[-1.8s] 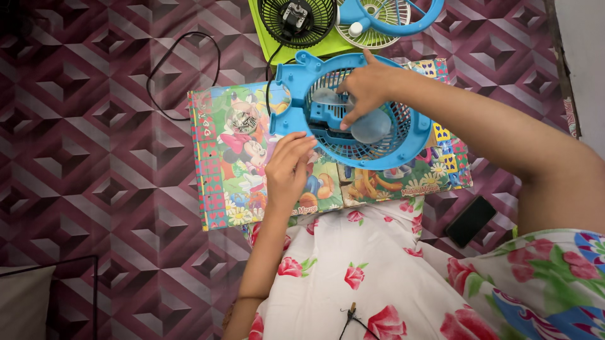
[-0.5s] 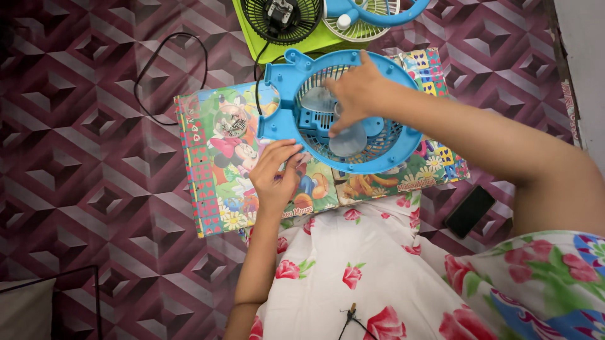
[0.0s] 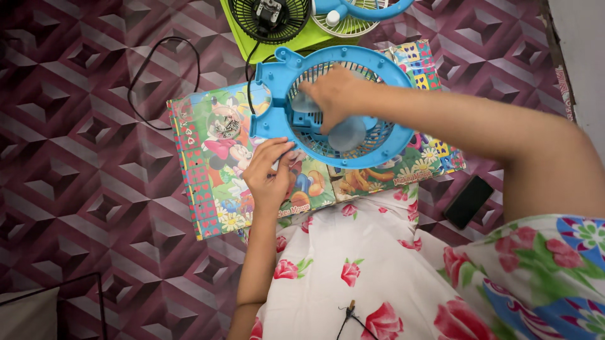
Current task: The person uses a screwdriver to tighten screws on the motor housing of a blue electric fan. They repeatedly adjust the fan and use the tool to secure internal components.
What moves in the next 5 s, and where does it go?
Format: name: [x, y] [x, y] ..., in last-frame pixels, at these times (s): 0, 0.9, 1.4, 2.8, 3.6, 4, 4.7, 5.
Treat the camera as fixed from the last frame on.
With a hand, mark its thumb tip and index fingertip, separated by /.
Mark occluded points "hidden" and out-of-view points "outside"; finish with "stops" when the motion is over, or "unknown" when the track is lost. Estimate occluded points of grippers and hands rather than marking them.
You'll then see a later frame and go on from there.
left hand: [290, 151]/[288, 143] [294, 146]/[292, 142] [278, 124]/[277, 120] [327, 177]/[334, 165] stops
right hand: [328, 133]/[309, 89] [336, 131]/[338, 102] [327, 120]/[336, 98] [316, 135]/[329, 96] [315, 138]/[332, 102] [319, 138]/[329, 99] [321, 138]/[330, 99] [320, 137]/[333, 105]

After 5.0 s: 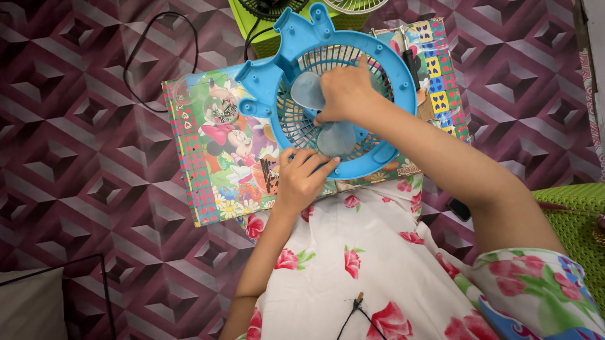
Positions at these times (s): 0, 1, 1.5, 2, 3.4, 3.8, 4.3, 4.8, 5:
right hand: [322, 126]/[336, 91] [321, 123]/[330, 89] [319, 126]/[333, 85] [319, 123]/[338, 91] [320, 122]/[340, 95] [319, 124]/[338, 98] [319, 125]/[330, 72] [320, 123]/[333, 87] [320, 124]/[332, 85]

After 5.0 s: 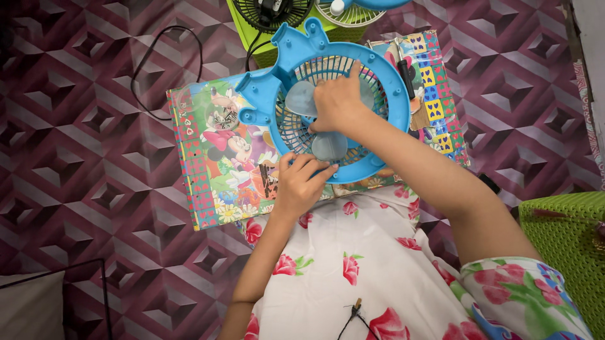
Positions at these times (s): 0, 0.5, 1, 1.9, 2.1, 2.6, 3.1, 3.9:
left hand: [326, 175]/[335, 167] [325, 174]/[335, 165] [326, 173]/[336, 165] [326, 173]/[337, 162] [341, 186]/[337, 152] [300, 137]/[328, 90] [302, 130]/[335, 94] [306, 136]/[334, 93]
right hand: [318, 132]/[330, 95] [320, 132]/[330, 96] [316, 131]/[328, 96] [311, 111]/[327, 47] [362, 89]/[382, 45] [369, 148]/[366, 145] [347, 170]/[351, 165] [342, 172]/[353, 162]

